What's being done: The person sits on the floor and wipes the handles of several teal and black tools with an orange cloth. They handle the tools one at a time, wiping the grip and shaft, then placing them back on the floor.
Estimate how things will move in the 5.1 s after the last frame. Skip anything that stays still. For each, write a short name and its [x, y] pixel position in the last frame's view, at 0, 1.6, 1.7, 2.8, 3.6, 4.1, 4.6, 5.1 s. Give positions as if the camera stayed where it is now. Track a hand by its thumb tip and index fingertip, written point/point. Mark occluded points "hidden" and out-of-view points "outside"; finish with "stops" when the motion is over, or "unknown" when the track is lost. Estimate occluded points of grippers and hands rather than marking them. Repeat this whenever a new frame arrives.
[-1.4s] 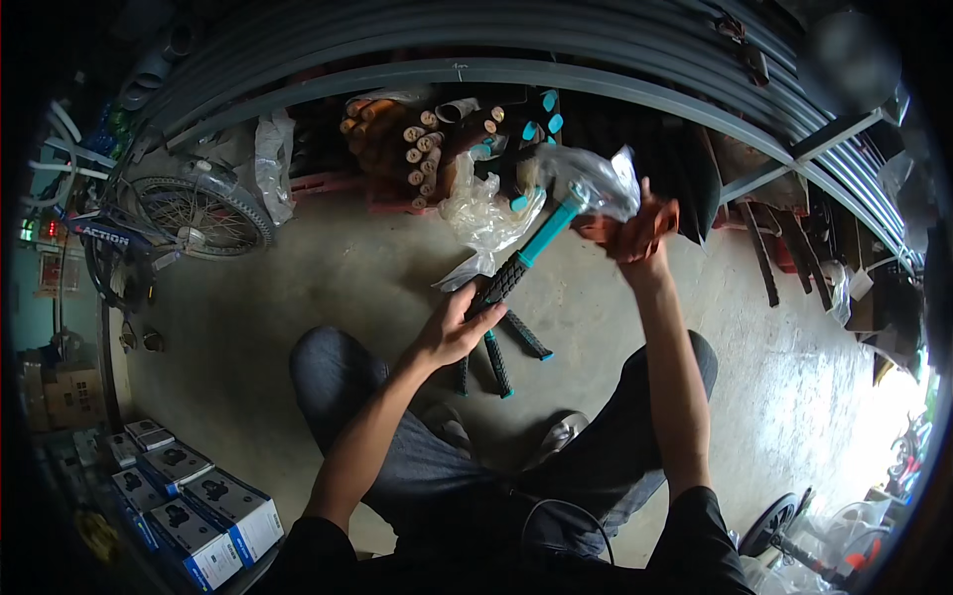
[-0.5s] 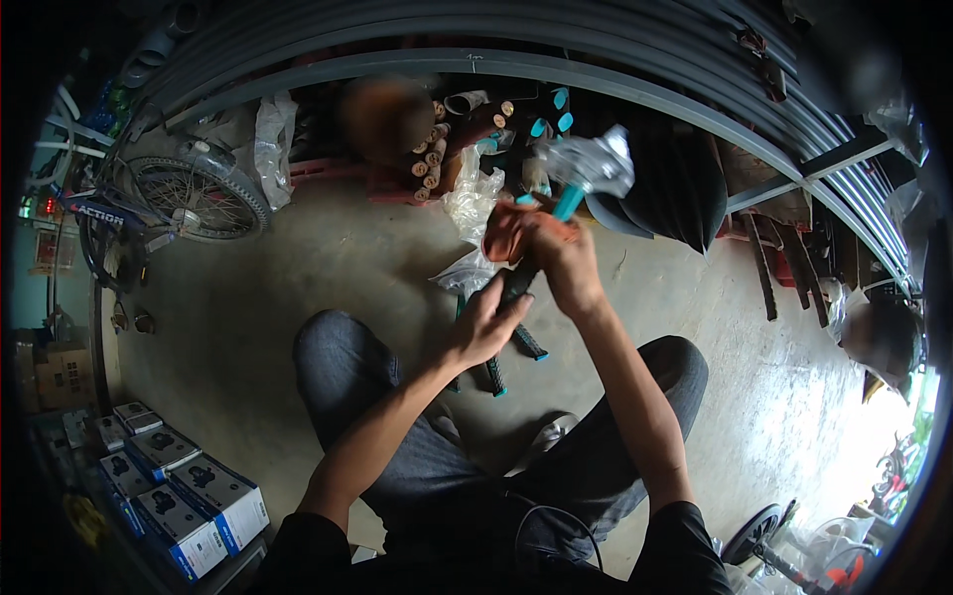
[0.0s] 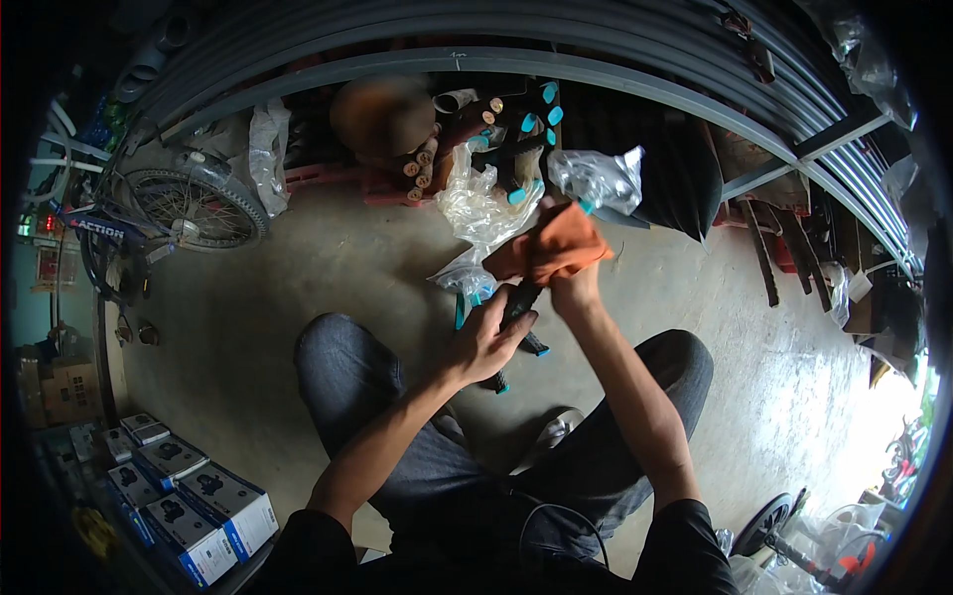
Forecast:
orange cloth: [551, 245] [543, 372] [529, 342] [510, 264] [569, 229] [580, 230] [617, 193] [615, 212]
teal and black hammer with wrapped head: [554, 250] [341, 268] [342, 272] [491, 286] [460, 315] [452, 311] [442, 324] [442, 324]
teal and black hammer with yellow sticker: hidden hidden hidden hidden [490, 143] [490, 143] [490, 143] [514, 146]
left hand: [536, 317]/[531, 302] [299, 225]/[306, 236] [302, 226]/[309, 239] [499, 289]/[495, 296] [471, 316]/[461, 322] [469, 312]/[453, 303] [506, 228]/[501, 203] [506, 146]/[510, 135]
right hand: [568, 223]/[552, 217] [521, 333]/[511, 336] [527, 305]/[508, 307] [518, 262]/[516, 249] [582, 223]/[579, 221] [594, 221]/[591, 221] [629, 188]/[629, 191] [624, 206]/[626, 207]

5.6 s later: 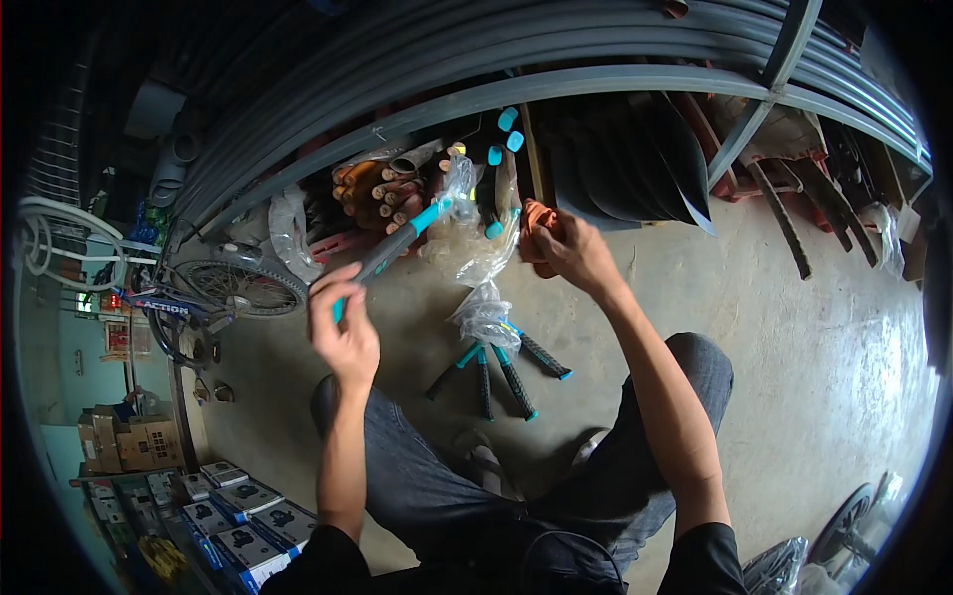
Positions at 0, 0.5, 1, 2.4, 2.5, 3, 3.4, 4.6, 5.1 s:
orange cloth: [536, 235] [541, 259] [553, 239] [540, 227] [512, 246] [477, 280] [511, 249] [478, 305] [475, 350]
teal and black hammer with yellow sticker: [405, 235] [505, 329] [496, 339] [464, 309] [470, 308] [488, 298] [516, 288] [499, 284] [458, 326]
left hand: [355, 289]/[351, 285] [445, 358]/[450, 332] [508, 362]/[490, 365] [496, 333]/[487, 354] [501, 336]/[492, 356] [515, 334]/[511, 320] [509, 334]/[508, 340] [504, 335]/[500, 320] [435, 287]/[458, 288]
right hand: [537, 223]/[542, 228] [536, 260]/[536, 268] [555, 242]/[547, 242] [535, 234]/[526, 218] [509, 254]/[505, 235] [479, 276]/[472, 270] [496, 250]/[492, 247] [474, 300]/[469, 294] [475, 350]/[471, 342]

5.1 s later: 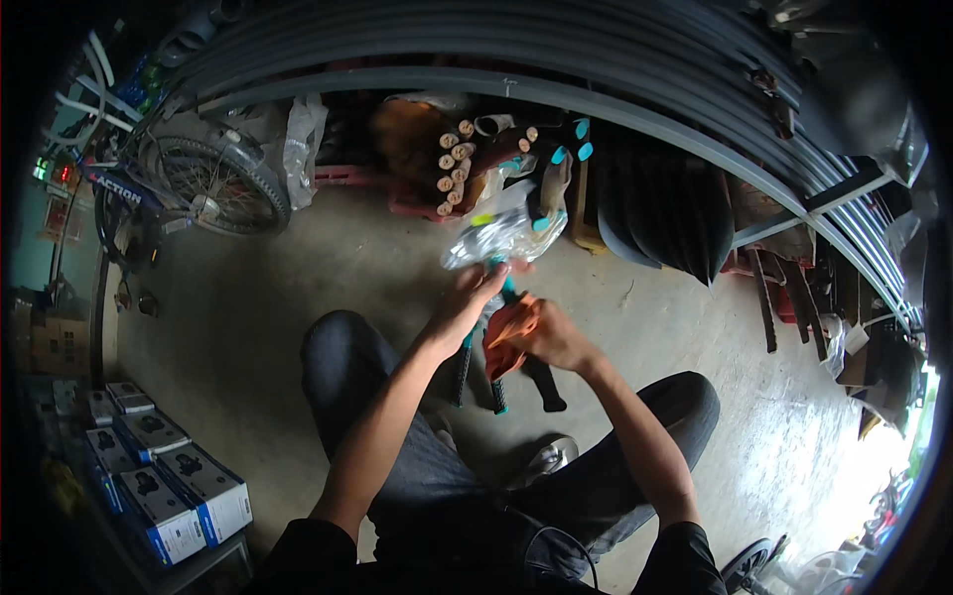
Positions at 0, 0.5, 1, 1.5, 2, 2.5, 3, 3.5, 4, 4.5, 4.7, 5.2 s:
orange cloth: [508, 335] [493, 338] [520, 332] [519, 289] [534, 310] [479, 284] [483, 329] [502, 324] [501, 355] [544, 339] [565, 296] [598, 269]
teal and black hammer with yellow sticker: [514, 308] [480, 299] [469, 289] [490, 307] [431, 286] [460, 288] [473, 294] [491, 293] [458, 287] [537, 322] [552, 303] [542, 278]
left hand: [498, 261]/[513, 269] [448, 246]/[464, 255] [419, 235]/[438, 243] [451, 246]/[471, 256] [379, 236]/[401, 239] [433, 236]/[457, 245] [440, 242]/[467, 249] [475, 244]/[493, 256] [420, 226]/[440, 237] [543, 299]/[550, 307] [547, 319]/[548, 305] [530, 308]/[526, 331]
right hand: [508, 335]/[502, 326] [488, 347]/[480, 336] [523, 349]/[515, 350] [504, 329]/[487, 309] [525, 354]/[532, 324] [498, 337]/[498, 313] [472, 345]/[478, 343] [494, 326]/[490, 333] [492, 364]/[491, 363] [521, 324]/[516, 321] [550, 275]/[535, 277] [614, 256]/[605, 255]

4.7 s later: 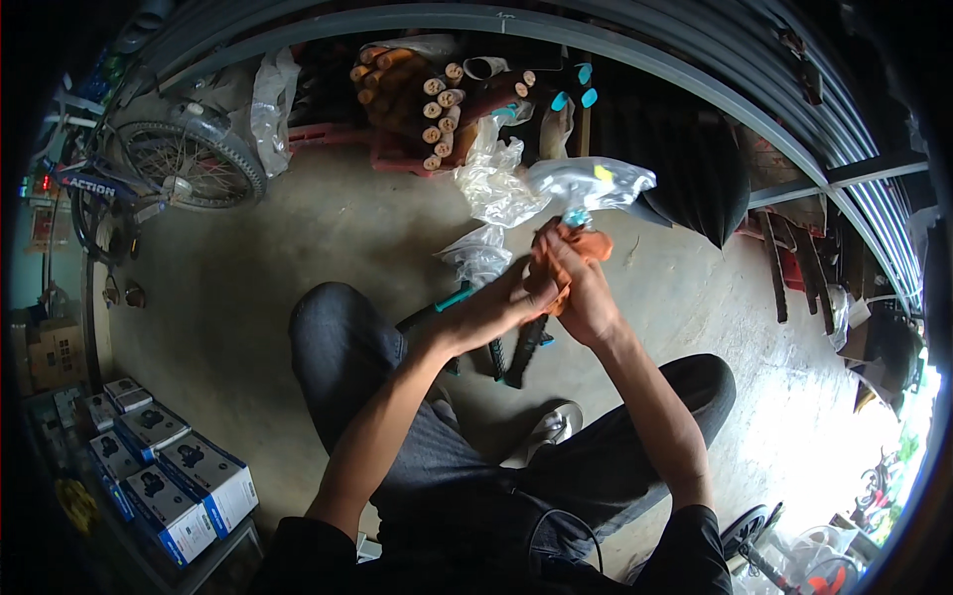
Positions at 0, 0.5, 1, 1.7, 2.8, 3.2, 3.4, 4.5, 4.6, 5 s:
orange cloth: [573, 260] [607, 228] [642, 255] [653, 279] [620, 213] [619, 225] [616, 226] [609, 241] [595, 238] [610, 260]
teal and black hammer with yellow sticker: [558, 268] [545, 239] [559, 298] [552, 307] [519, 160] [522, 145] [551, 172] [482, 318] [463, 311] [499, 307]
left hand: [554, 288]/[553, 269] [533, 274]/[529, 300] [533, 327]/[502, 337] [521, 326]/[512, 341] [524, 145]/[535, 160] [511, 135]/[528, 147] [528, 172]/[542, 189] [449, 363]/[450, 362] [426, 349]/[426, 342] [533, 171]/[523, 192]
right hand: [556, 237]/[538, 238] [626, 214]/[615, 212] [670, 204]/[631, 215] [634, 233]/[623, 256] [638, 172]/[627, 200] [627, 183]/[621, 217] [615, 184]/[614, 219] [602, 202]/[599, 202] [592, 204]/[586, 200] [589, 231]/[594, 237]

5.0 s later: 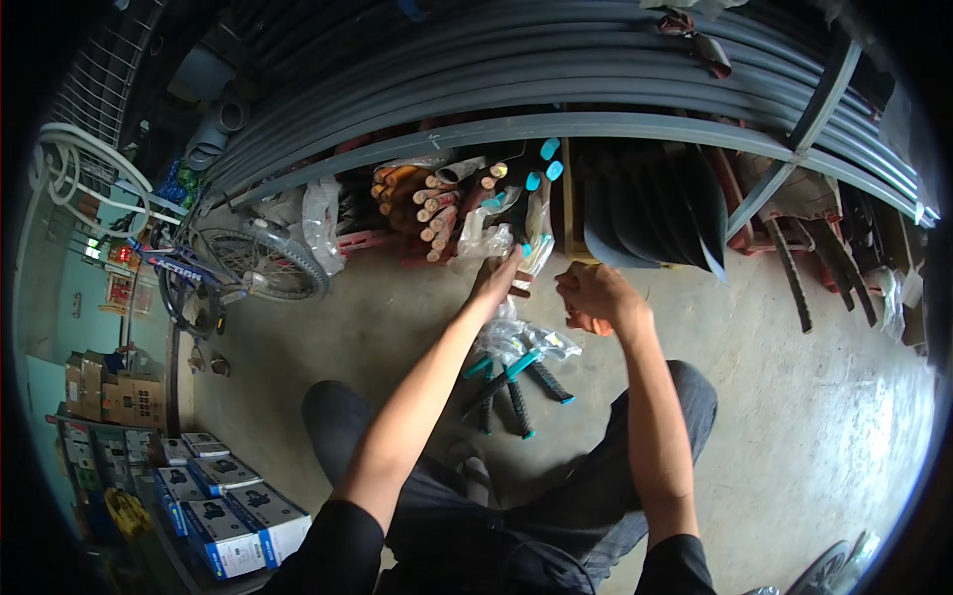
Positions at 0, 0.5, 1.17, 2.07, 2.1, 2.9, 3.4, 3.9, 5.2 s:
orange cloth: [585, 312] [588, 332] [573, 297] [578, 268] [578, 265] [570, 276] [571, 270] [588, 283] [501, 306]
teal and black hammer with wrapped head: [526, 248] [508, 249] [490, 278] [515, 338] [514, 338] [509, 346] [521, 346] [535, 338] [505, 317]
left hand: [510, 250]/[513, 269] [507, 238]/[511, 250] [481, 300]/[493, 313] [467, 394]/[483, 400] [472, 387]/[486, 400] [498, 379]/[480, 383] [514, 380]/[500, 395] [526, 372]/[520, 394] [514, 354]/[510, 376]
right hand: [555, 291]/[568, 295] [569, 310]/[579, 314] [567, 283]/[576, 290] [582, 216]/[564, 243] [574, 224]/[565, 248] [546, 276]/[563, 280] [557, 244]/[567, 266] [573, 239]/[592, 254] [503, 287]/[500, 296]

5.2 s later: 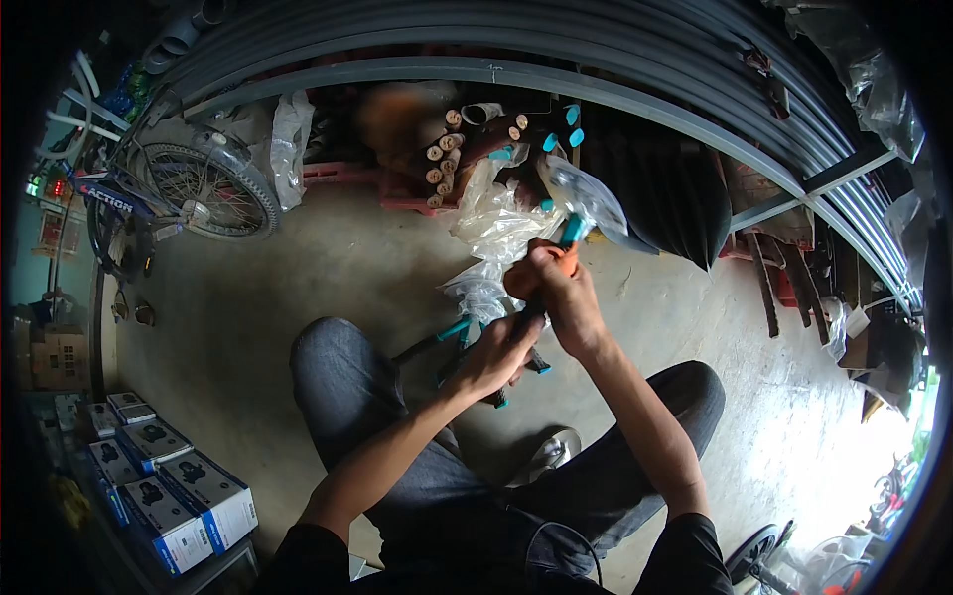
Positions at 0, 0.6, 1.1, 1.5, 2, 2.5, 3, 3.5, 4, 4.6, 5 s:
orange cloth: [536, 269] [542, 261] [546, 266] [555, 242] [519, 267] [522, 269] [454, 307] [469, 313] [491, 313] [488, 337] [497, 349]
teal and black hammer with wrapped head: [546, 283] [543, 283] [545, 279] [530, 270] [521, 261] [535, 264] [455, 295] [437, 290] [447, 298] [491, 318] [488, 306]
left hand: [539, 322]/[529, 345] [534, 324]/[521, 340] [536, 322]/[523, 339] [538, 332]/[522, 333] [529, 325]/[518, 329] [459, 260]/[490, 254] [409, 247]/[432, 255] [375, 237]/[398, 244] [403, 237]/[429, 247] [472, 261]/[493, 275] [453, 248]/[473, 258]
right hand: [546, 249]/[533, 257] [544, 248]/[534, 248] [533, 254]/[524, 258] [596, 225]/[548, 229] [529, 263]/[513, 247] [521, 287]/[523, 273] [461, 331]/[464, 306] [490, 356]/[480, 346] [500, 357]/[486, 313] [479, 336]/[473, 314] [497, 358]/[492, 341]

